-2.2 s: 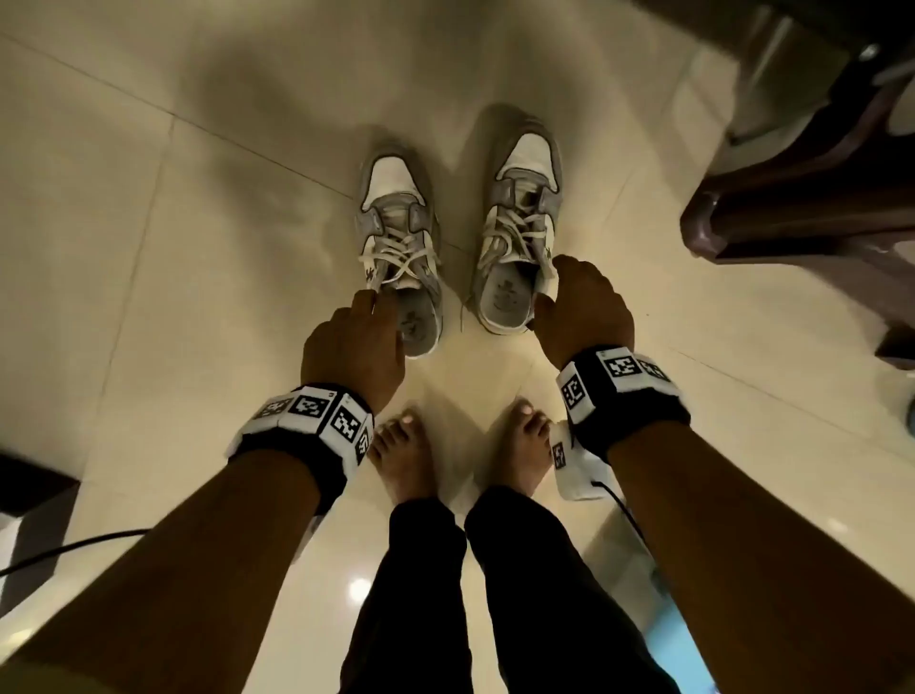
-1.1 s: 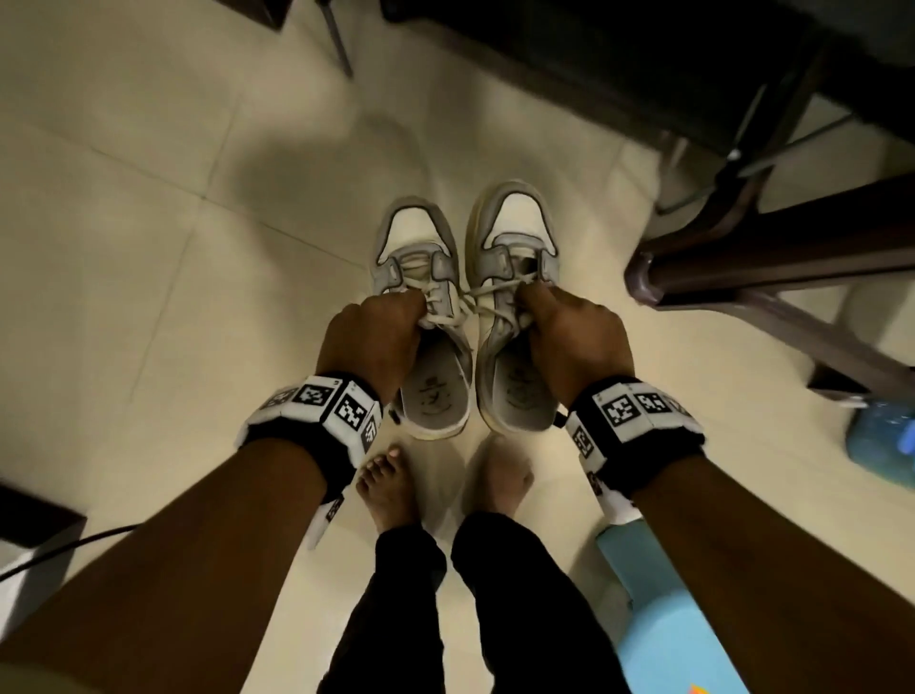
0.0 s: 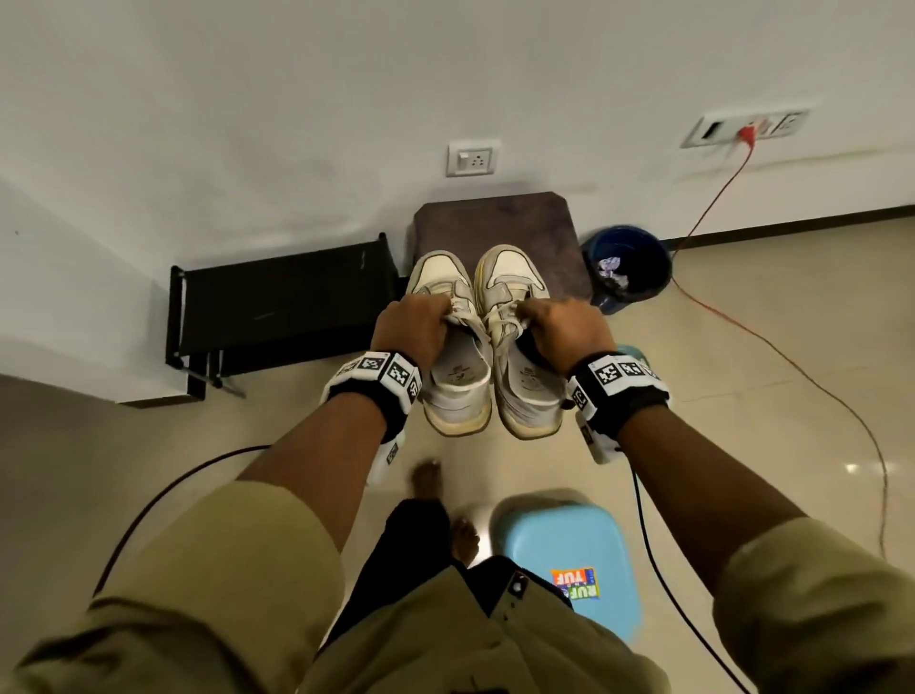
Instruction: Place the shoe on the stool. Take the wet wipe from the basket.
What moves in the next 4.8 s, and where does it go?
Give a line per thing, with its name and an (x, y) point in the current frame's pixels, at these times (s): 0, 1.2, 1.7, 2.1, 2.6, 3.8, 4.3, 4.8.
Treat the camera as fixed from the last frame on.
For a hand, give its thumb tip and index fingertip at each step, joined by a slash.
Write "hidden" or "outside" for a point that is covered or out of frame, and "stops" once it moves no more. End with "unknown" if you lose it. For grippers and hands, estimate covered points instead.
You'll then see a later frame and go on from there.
grey and white sneaker: (450, 338) (477, 237) (476, 237) (473, 226) (481, 238) stops
grey and white sneaker: (518, 338) (530, 227) (525, 230) (523, 230) (532, 227) hidden hidden hidden
left hand: (442, 316)/(444, 314) (476, 230)/(474, 228) (480, 233)/(479, 228) (499, 247)/(499, 235) (562, 262)/(563, 249) (605, 386)/(607, 381) (601, 397)/(603, 382) (608, 393)/(601, 375)
right hand: (529, 325)/(519, 317) (537, 223)/(532, 220) (532, 227)/(525, 220) (529, 238)/(526, 217) (555, 243)/(556, 224) (624, 374)/(621, 372) (608, 369)/(608, 373) (607, 369)/(608, 374)

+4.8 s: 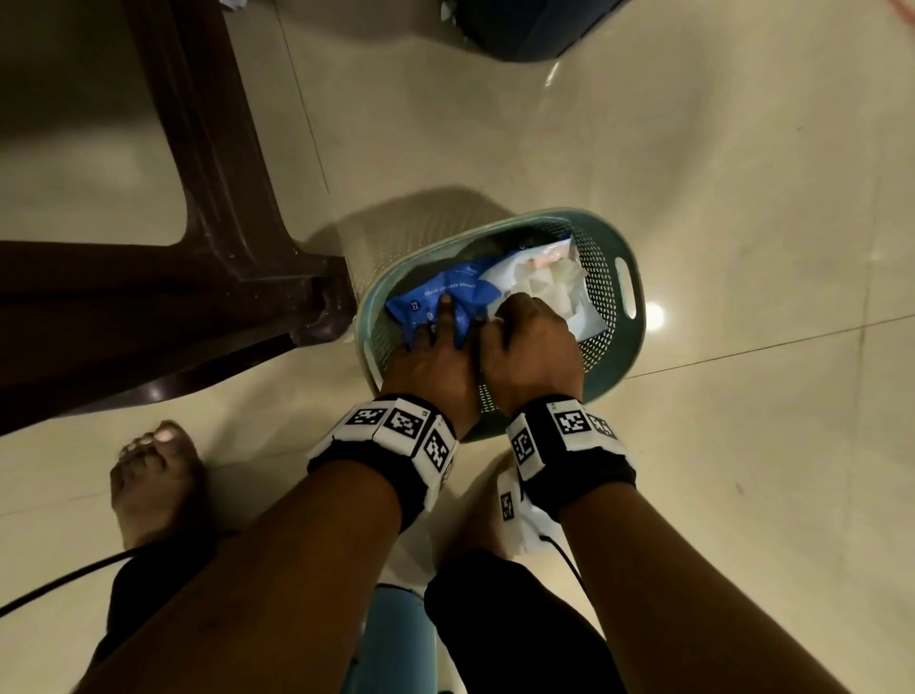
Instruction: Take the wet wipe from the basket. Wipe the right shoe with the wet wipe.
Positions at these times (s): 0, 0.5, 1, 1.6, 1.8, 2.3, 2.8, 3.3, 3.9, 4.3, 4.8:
white wet wipe: hidden (504, 315) (507, 313) (542, 355) (589, 364) hidden hidden hidden hidden hidden hidden
left hand: (489, 380)/(483, 307) (481, 377)/(488, 318) (504, 318)/(479, 309) (497, 293)/(480, 316) (489, 311)/(475, 317) unknown
right hand: (488, 315)/(497, 320) (492, 367)/(494, 384) (487, 377)/(480, 381) (573, 399)/(566, 402) (673, 398)/(633, 381) unknown

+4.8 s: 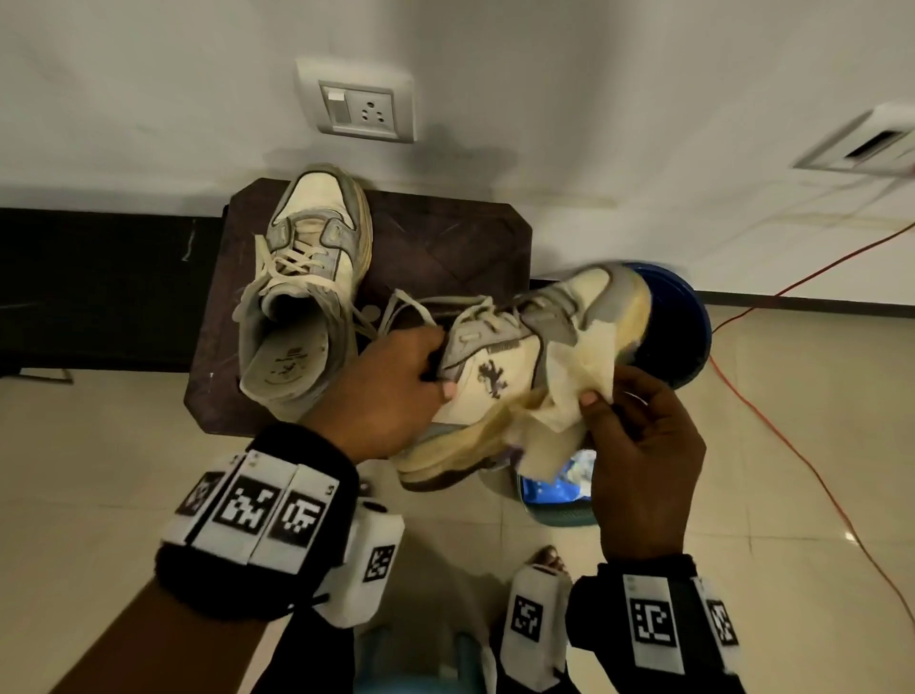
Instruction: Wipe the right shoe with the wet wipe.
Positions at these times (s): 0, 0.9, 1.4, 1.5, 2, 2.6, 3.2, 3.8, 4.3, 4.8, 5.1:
grey and white sneaker: (518, 369) (518, 374) (518, 382) (516, 383) (509, 387) (502, 387) (501, 382) (501, 371) (497, 340) (502, 323) (500, 326)
white wet wipe: (569, 393) (480, 337) (473, 354) (489, 345) (484, 345) (509, 331) (507, 332) (527, 327) (519, 305) (469, 384) (485, 399)
left hand: (463, 380)/(469, 361) (460, 402)/(476, 342) (445, 405)/(478, 349) (447, 407)/(478, 346) (437, 408)/(472, 345) (433, 403)/(469, 342) (427, 399)/(449, 339) (431, 397)/(451, 344) (433, 382)/(441, 324) (440, 376)/(445, 324) (434, 379)/(431, 368)
right hand: (587, 392)/(604, 372) (490, 384)/(484, 344) (485, 413)/(474, 381) (514, 380)/(494, 352) (496, 387)/(491, 367) (525, 385)/(519, 352) (525, 377)/(522, 352) (550, 377)/(539, 350) (533, 339)/(529, 322) (479, 406)/(491, 406) (496, 416)/(493, 379)

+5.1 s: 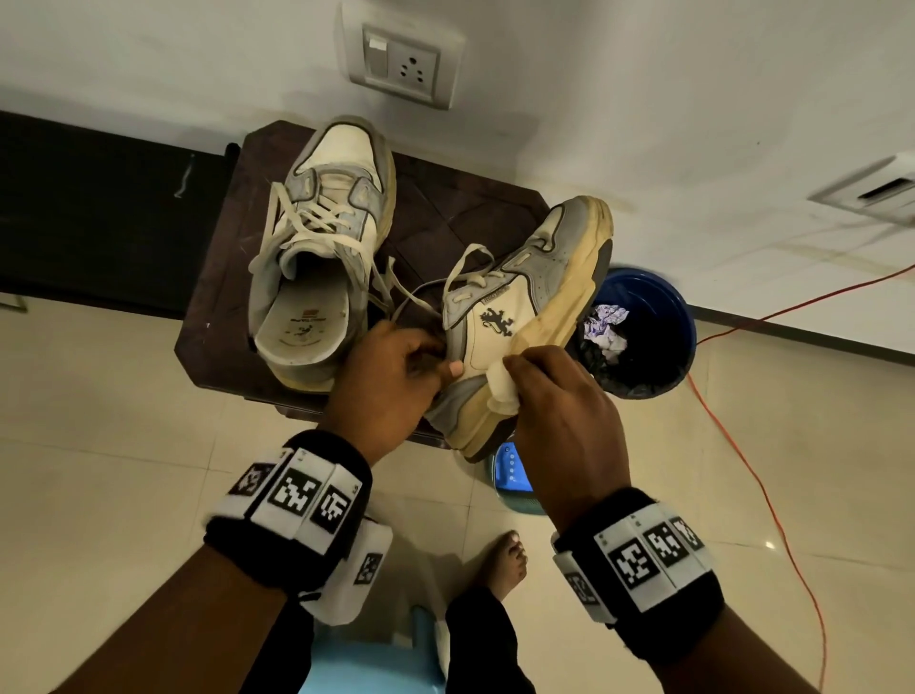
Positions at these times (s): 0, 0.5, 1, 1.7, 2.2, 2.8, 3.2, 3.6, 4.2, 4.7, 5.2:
grey and white sneaker: (520, 315) (525, 318) (519, 308) (539, 303) (552, 310) (551, 301) (550, 313) (480, 344) (467, 322) (505, 363) (523, 403)
white wet wipe: (502, 386) (517, 380) (514, 371) (506, 377) (509, 344) (486, 387) (530, 328) (509, 334) (502, 318) (547, 294) (605, 356)
left hand: (454, 361)/(449, 349) (473, 354)/(469, 346) (468, 347)/(470, 335) (483, 357)/(509, 302) (497, 380)/(532, 300) (492, 378)/(528, 296) (520, 354)/(549, 274) (466, 325)/(493, 253) (464, 444)/(473, 267) (461, 388)/(492, 267) (487, 340)/(454, 292)
right hand: (512, 405)/(512, 368) (530, 383)/(523, 371) (524, 375)/(520, 358) (513, 374)/(510, 357) (516, 357)/(507, 344) (490, 389)/(481, 376) (540, 337)/(522, 317) (526, 333)/(500, 314) (532, 320)/(507, 300) (590, 296)/(540, 280) (664, 348)/(600, 323)

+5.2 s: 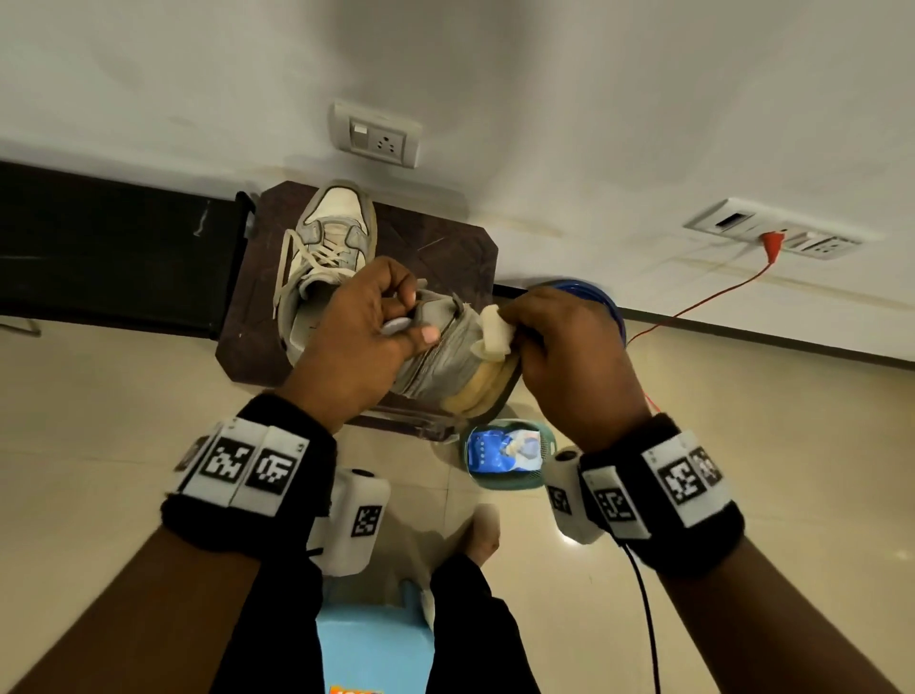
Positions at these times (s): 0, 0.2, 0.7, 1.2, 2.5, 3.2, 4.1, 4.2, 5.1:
grey and white sneaker: (453, 358) (449, 353) (457, 355) (459, 351) (481, 335) (485, 369) (447, 380) (439, 383) (431, 405)
white wet wipe: (493, 333) (479, 368) (491, 371) (510, 344) (485, 370) (519, 317) (461, 333) (459, 330) (444, 331)
left hand: (435, 329)/(417, 305) (438, 321)/(422, 302) (444, 324)/(433, 307) (444, 317)/(430, 306) (485, 288)/(476, 274) (505, 316)/(499, 302) (450, 314)/(460, 298) (449, 315)/(455, 293) (429, 357)/(420, 350)
right hand: (516, 327)/(493, 318) (494, 377)/(486, 357) (503, 384)/(497, 360) (530, 353)/(517, 329) (507, 367)/(492, 352) (532, 320)/(522, 308) (475, 346)/(460, 336) (471, 344)/(458, 331) (457, 338)/(448, 329)

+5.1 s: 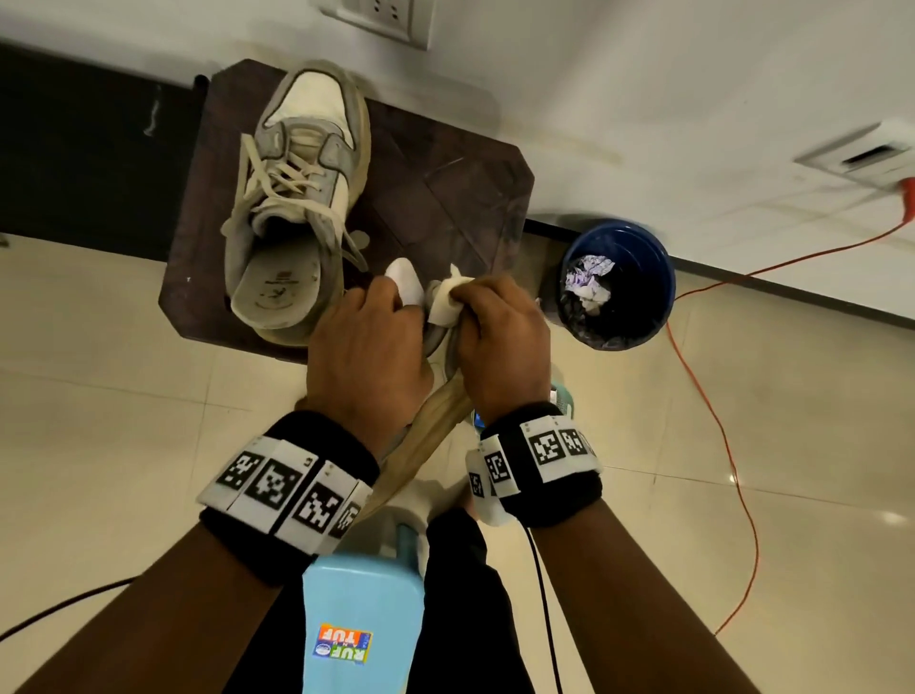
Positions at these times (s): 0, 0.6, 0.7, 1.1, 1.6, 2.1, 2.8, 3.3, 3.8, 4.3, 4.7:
grey and white sneaker: (422, 401) (412, 387) (414, 399) (407, 397) (417, 390) (437, 344) (440, 353) (461, 366) (472, 375) (465, 346) (462, 334)
white wet wipe: (448, 298) (417, 339) (441, 333) (428, 368) (451, 368) (445, 343) (455, 355) (436, 366) (461, 319) (468, 330) (431, 415)
left hand: (424, 336)/(413, 323) (412, 352)/(424, 339) (428, 356)/(428, 333) (428, 348)/(425, 324) (432, 335)/(431, 316) (441, 272)/(444, 257) (421, 300)/(431, 270) (425, 315)/(448, 280) (443, 328)/(469, 304) (421, 292)/(446, 262) (418, 289)/(432, 259)
right hand: (465, 308)/(453, 295) (426, 367)/(414, 355) (454, 347)/(444, 333) (446, 388)/(433, 377) (469, 384)/(455, 369) (460, 367)/(449, 353) (471, 379)/(455, 366) (453, 370)/(429, 365) (472, 310)/(463, 299) (480, 339)/(463, 325) (469, 425)/(445, 415)

